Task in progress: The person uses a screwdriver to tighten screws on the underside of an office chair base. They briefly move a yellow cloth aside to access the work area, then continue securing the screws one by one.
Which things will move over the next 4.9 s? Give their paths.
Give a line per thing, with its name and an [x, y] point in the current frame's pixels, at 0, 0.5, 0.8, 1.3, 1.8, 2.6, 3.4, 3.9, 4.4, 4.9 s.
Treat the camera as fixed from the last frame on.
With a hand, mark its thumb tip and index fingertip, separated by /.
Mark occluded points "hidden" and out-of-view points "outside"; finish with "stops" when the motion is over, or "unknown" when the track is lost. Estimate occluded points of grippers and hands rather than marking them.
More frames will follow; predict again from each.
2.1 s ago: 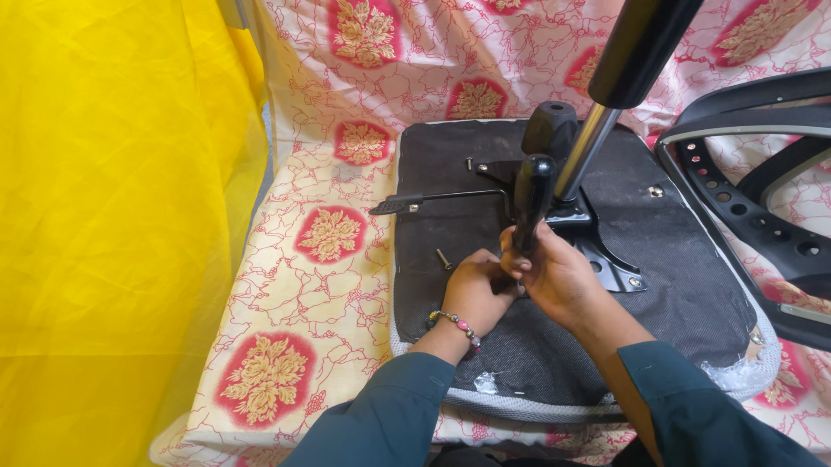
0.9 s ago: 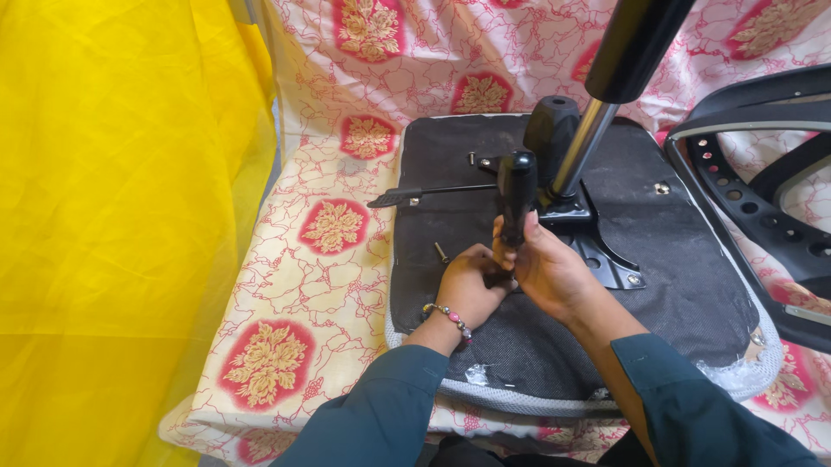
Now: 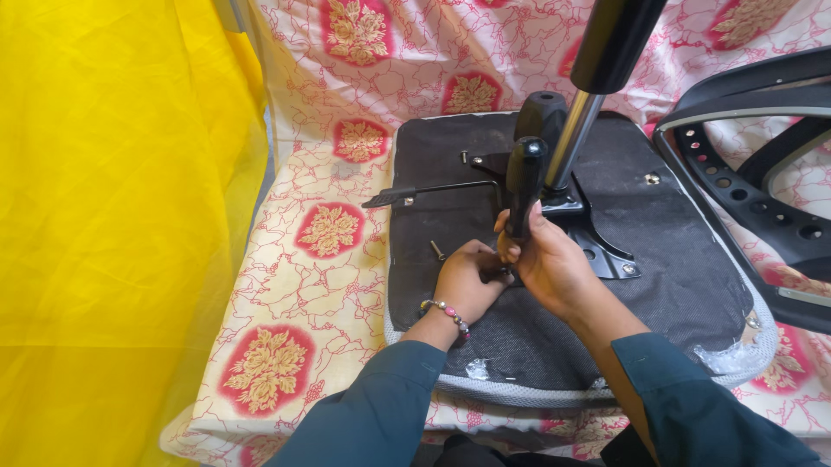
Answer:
black-handled screwdriver: [521, 205] [507, 200] [522, 191] [505, 192] [536, 195] [522, 189] [532, 209] [525, 208] [529, 199] [524, 207]
right hand: [541, 203]/[503, 223] [526, 210]/[498, 219] [544, 187]/[499, 216] [524, 195]/[488, 214] [549, 200]/[520, 214] [528, 202]/[504, 198] [499, 224]/[519, 225] [507, 238]/[521, 191] [496, 217]/[519, 202] [510, 235]/[515, 170]

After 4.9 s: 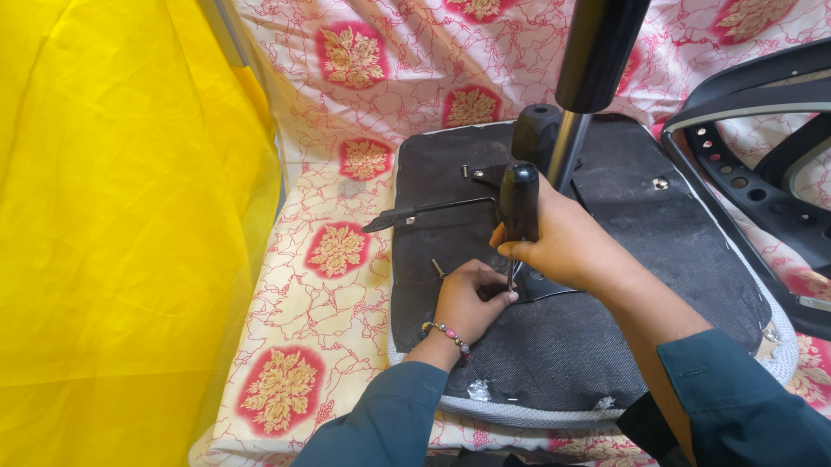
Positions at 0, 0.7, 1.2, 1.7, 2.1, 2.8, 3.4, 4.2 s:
black-handled screwdriver: [519, 221] [519, 221] [550, 216] [553, 221] [551, 224] [540, 220] [543, 222] [534, 230]
right hand: [506, 250]/[508, 183] [491, 227]/[515, 189] [527, 209]/[558, 149] [528, 199]/[550, 182] [527, 196]/[561, 179] [554, 205]/[515, 192] [549, 197]/[539, 180] [546, 212]/[521, 188]

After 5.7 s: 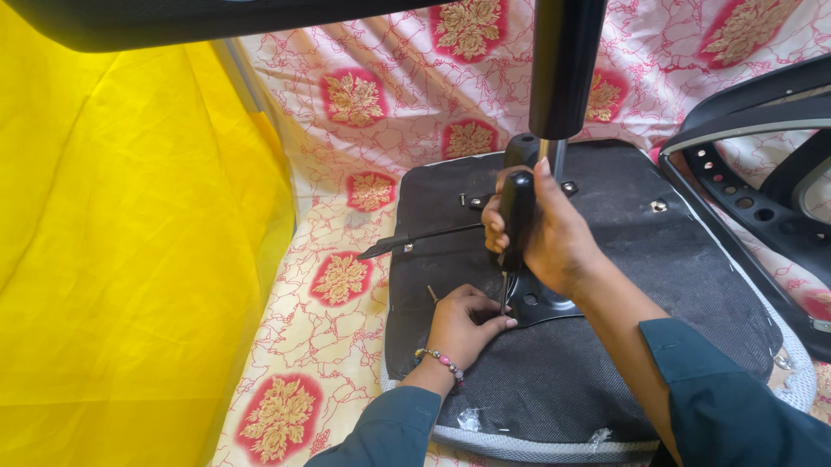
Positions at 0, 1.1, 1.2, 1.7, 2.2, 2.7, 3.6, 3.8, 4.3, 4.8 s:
black-handled screwdriver: [514, 231] [523, 237] [519, 240] [513, 237] [503, 238] [505, 234] [489, 235] [488, 229] [484, 235] [472, 254]
right hand: [550, 161]/[504, 193] [561, 186]/[506, 202] [566, 196]/[516, 192] [546, 190]/[492, 203] [532, 194]/[478, 211] [523, 203]/[481, 215] [491, 211]/[482, 212] [502, 200]/[482, 211] [527, 204]/[475, 218] [495, 213]/[458, 247]

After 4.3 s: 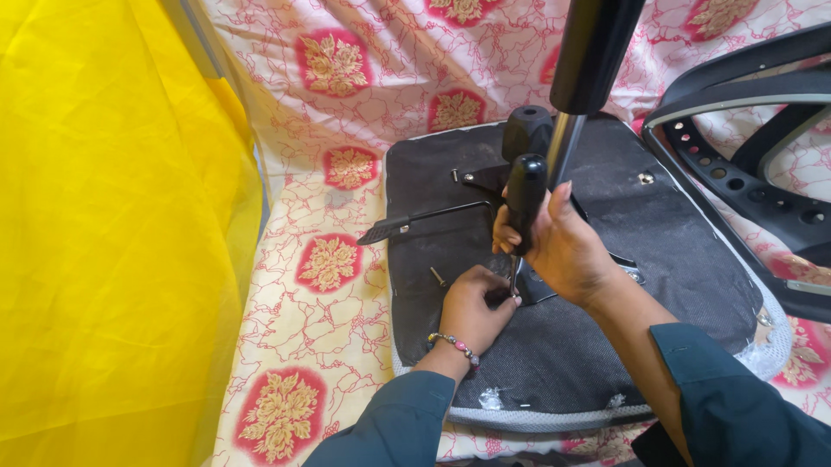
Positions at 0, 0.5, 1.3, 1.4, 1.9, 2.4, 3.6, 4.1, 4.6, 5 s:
black-handled screwdriver: [522, 217] [506, 237] [513, 209] [510, 208] [518, 212] [502, 226] [508, 226] [504, 218] [465, 260] [458, 282]
left hand: [518, 300]/[511, 292] [520, 303]/[512, 289] [521, 298]/[512, 284] [519, 297]/[511, 286] [522, 298]/[517, 284] [522, 303]/[511, 287] [516, 296]/[512, 285] [514, 295]/[512, 282] [513, 271]/[504, 270] [510, 282]/[520, 284]
right hand: [574, 184]/[508, 198] [535, 193]/[488, 229] [547, 180]/[493, 217] [540, 190]/[495, 219] [551, 183]/[500, 221] [531, 208]/[487, 229] [541, 217]/[498, 235] [535, 213]/[492, 231] [500, 255]/[477, 266] [492, 274]/[471, 280]

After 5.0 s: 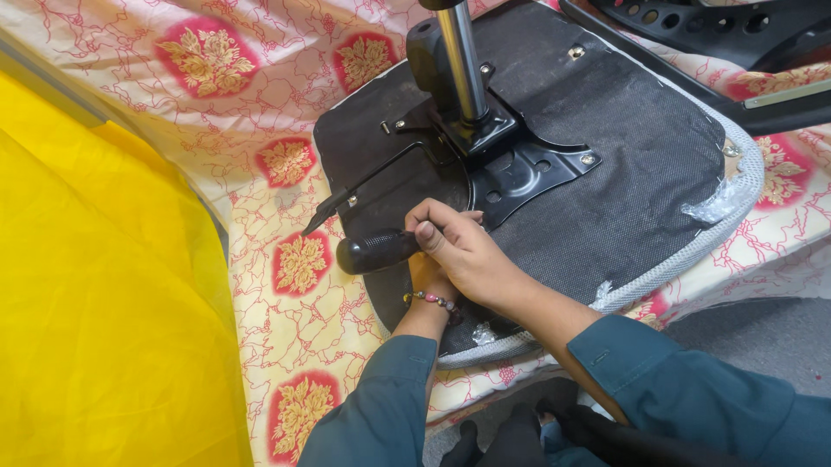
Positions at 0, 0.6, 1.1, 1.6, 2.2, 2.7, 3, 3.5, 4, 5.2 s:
black-handled screwdriver: [395, 248] [395, 253] [442, 174] [441, 138] [428, 156] [431, 120] [426, 148] [427, 153] [427, 160] [430, 145]
left hand: [465, 223]/[477, 220] [470, 224]/[480, 217] [468, 227]/[462, 220] [477, 236]/[465, 219] [481, 233]/[470, 224] [475, 232]/[466, 221] [483, 236]/[464, 235] [477, 231]/[464, 222] [485, 237]/[472, 225] [488, 230]/[471, 225]
right hand: [420, 229]/[413, 239] [420, 230]/[413, 242] [450, 193]/[439, 178] [441, 165]/[432, 158] [446, 155]/[431, 174] [440, 145]/[433, 171] [442, 142]/[422, 183] [450, 145]/[427, 191] [444, 162]/[429, 192] [445, 159]/[435, 186]

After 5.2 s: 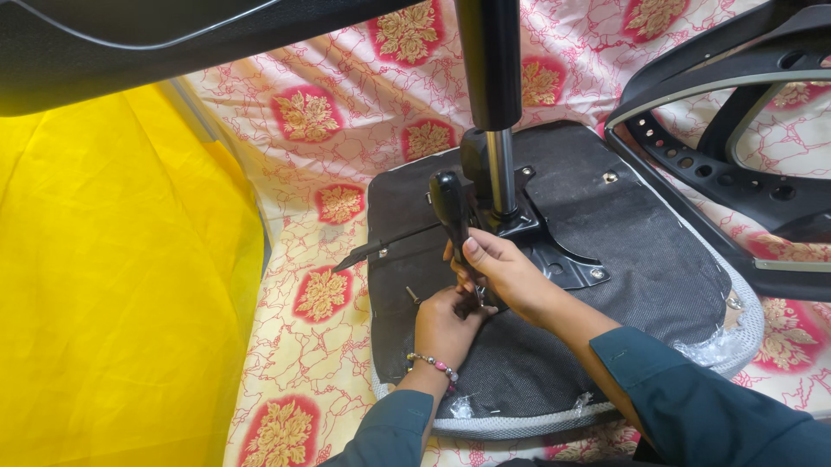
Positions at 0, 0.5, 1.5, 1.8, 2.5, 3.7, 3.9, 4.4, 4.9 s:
black-handled screwdriver: [456, 226] [461, 234] [459, 241] [450, 230] [423, 243] [433, 255] [450, 243] [564, 223] [599, 241]
small metal screw: hidden hidden hidden hidden hidden hidden hidden [461, 304] [448, 288]
left hand: [491, 311]/[477, 302] [491, 311]/[474, 304] [481, 305]/[470, 301] [476, 309]/[470, 302] [476, 313]/[463, 307] [473, 305]/[460, 305] [477, 314]/[470, 306] [472, 306]/[459, 303] [449, 287]/[445, 282]
right hand: [465, 241]/[452, 260] [450, 279]/[453, 257] [449, 266]/[454, 225] [446, 255]/[462, 213] [425, 272]/[433, 217] [433, 276]/[428, 229] [437, 261]/[453, 217] [528, 223]/[573, 202] [574, 232]/[617, 221]

